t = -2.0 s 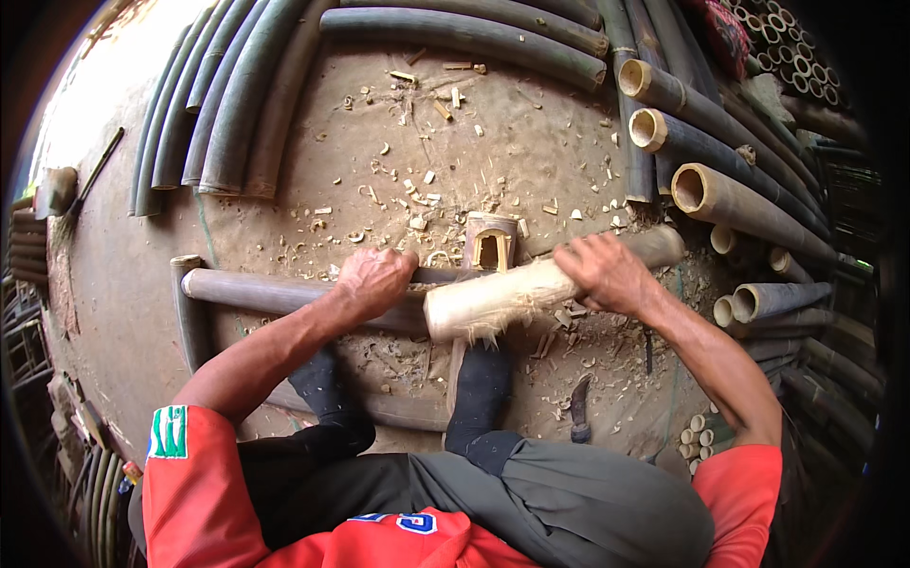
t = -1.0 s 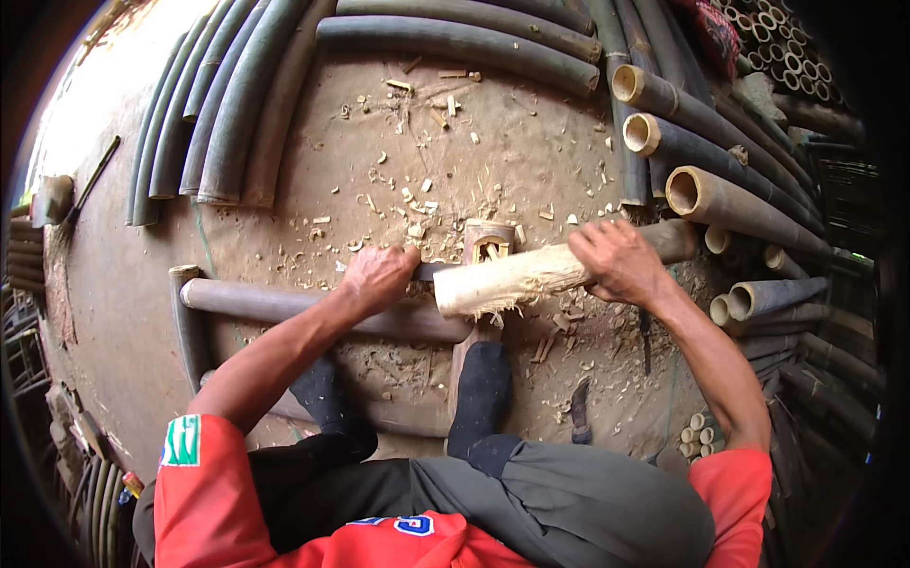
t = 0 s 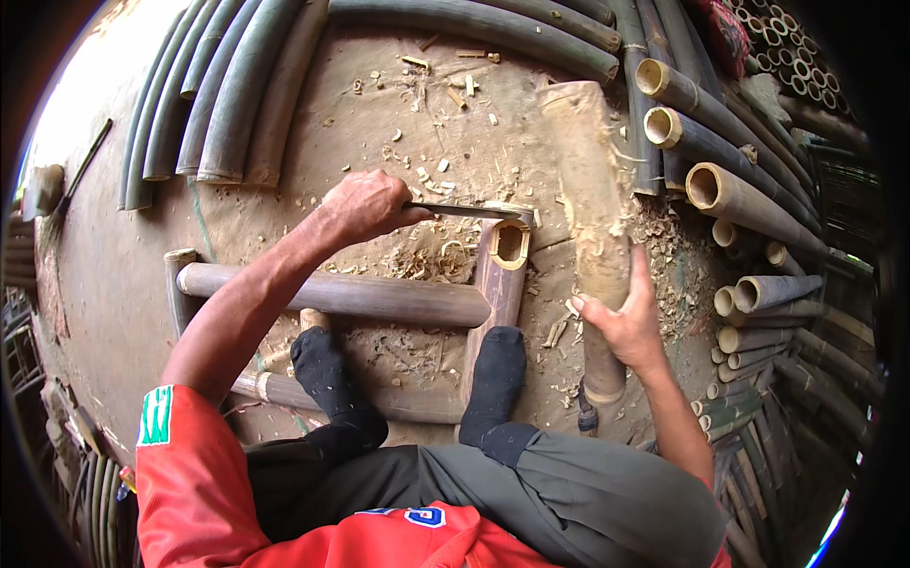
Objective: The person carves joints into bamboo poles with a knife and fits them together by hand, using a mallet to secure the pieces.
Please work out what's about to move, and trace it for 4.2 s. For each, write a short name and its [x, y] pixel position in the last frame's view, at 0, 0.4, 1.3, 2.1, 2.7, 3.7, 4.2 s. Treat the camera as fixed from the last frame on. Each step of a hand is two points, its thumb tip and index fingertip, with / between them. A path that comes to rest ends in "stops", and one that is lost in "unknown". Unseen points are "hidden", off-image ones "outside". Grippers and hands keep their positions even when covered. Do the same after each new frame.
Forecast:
frayed bamboo mallet: [599, 241] [570, 227] [529, 258] [613, 269] [620, 258] [598, 268] [552, 269]
long carving knife: [444, 209] [445, 211] [434, 220] [470, 235] [469, 222] [446, 218] [434, 211]
left hand: [428, 218]/[391, 211] [428, 220]/[390, 212] [425, 225]/[387, 219] [467, 243]/[424, 237] [463, 234]/[419, 227] [438, 227]/[390, 224] [428, 221]/[387, 212]
right hand: [581, 297]/[607, 242] [554, 267]/[581, 216] [529, 292]/[536, 235] [599, 306]/[623, 251] [596, 300]/[624, 258] [585, 303]/[601, 257] [545, 306]/[567, 260]

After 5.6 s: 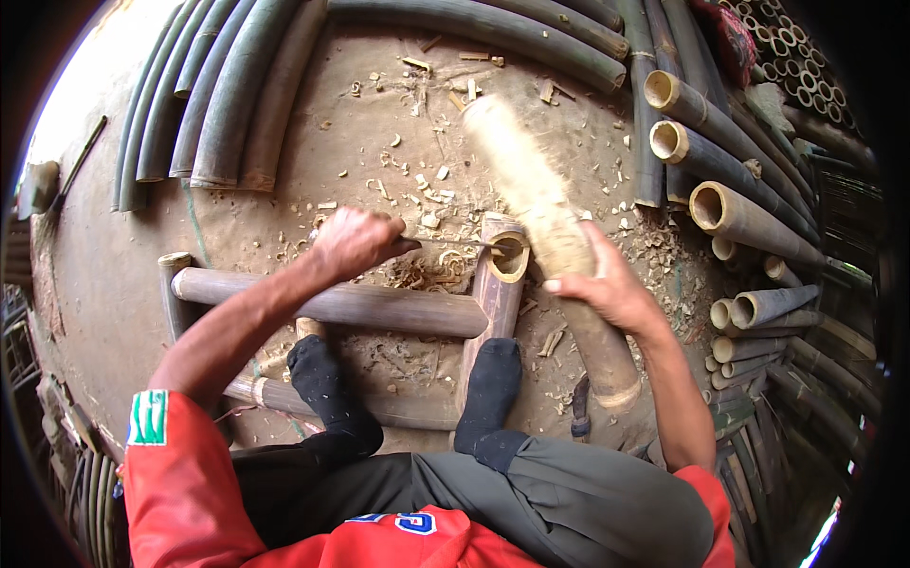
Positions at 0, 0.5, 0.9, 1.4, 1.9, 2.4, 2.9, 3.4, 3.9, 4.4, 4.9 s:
frayed bamboo mallet: [562, 251] [573, 250] [544, 303] [551, 273] [537, 311] [613, 191] [552, 272] [559, 240] [604, 268] [609, 326] [598, 319]
long carving knife: [427, 240] [427, 276] [425, 268] [424, 259] [431, 255] [444, 227] [430, 227] [431, 227] [453, 279] [458, 272] [457, 269]
left hand: [414, 252]/[384, 242] [393, 280]/[387, 267] [383, 264]/[382, 260] [385, 252]/[387, 247] [392, 247]/[393, 238] [431, 240]/[387, 230] [423, 236]/[383, 226] [421, 234]/[383, 223] [427, 289]/[421, 263] [425, 263]/[419, 263] [421, 262]/[417, 259]
right hand: [552, 284]/[559, 226] [561, 303]/[584, 236] [575, 322]/[557, 271] [571, 301]/[556, 248] [555, 306]/[543, 270] [594, 242]/[615, 182] [551, 311]/[566, 250] [545, 278]/[566, 220] [594, 314]/[614, 252] [622, 357]/[626, 304] [609, 346]/[614, 300]

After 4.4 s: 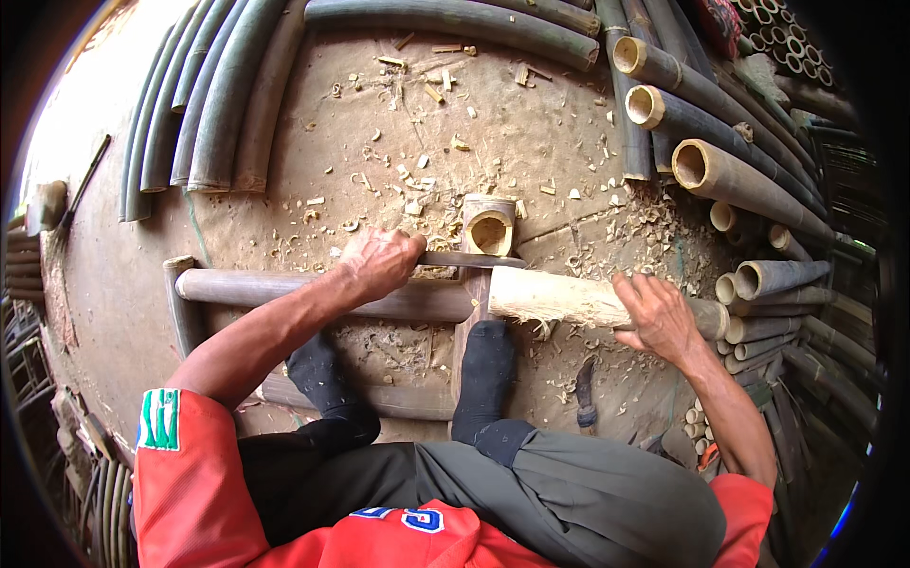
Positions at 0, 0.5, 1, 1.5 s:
frayed bamboo mallet: [604, 304] [591, 297] [564, 312] [581, 252]
right hand: [621, 336]/[619, 278] [606, 325]/[605, 274] [595, 314]/[591, 264] [592, 287]/[599, 233]

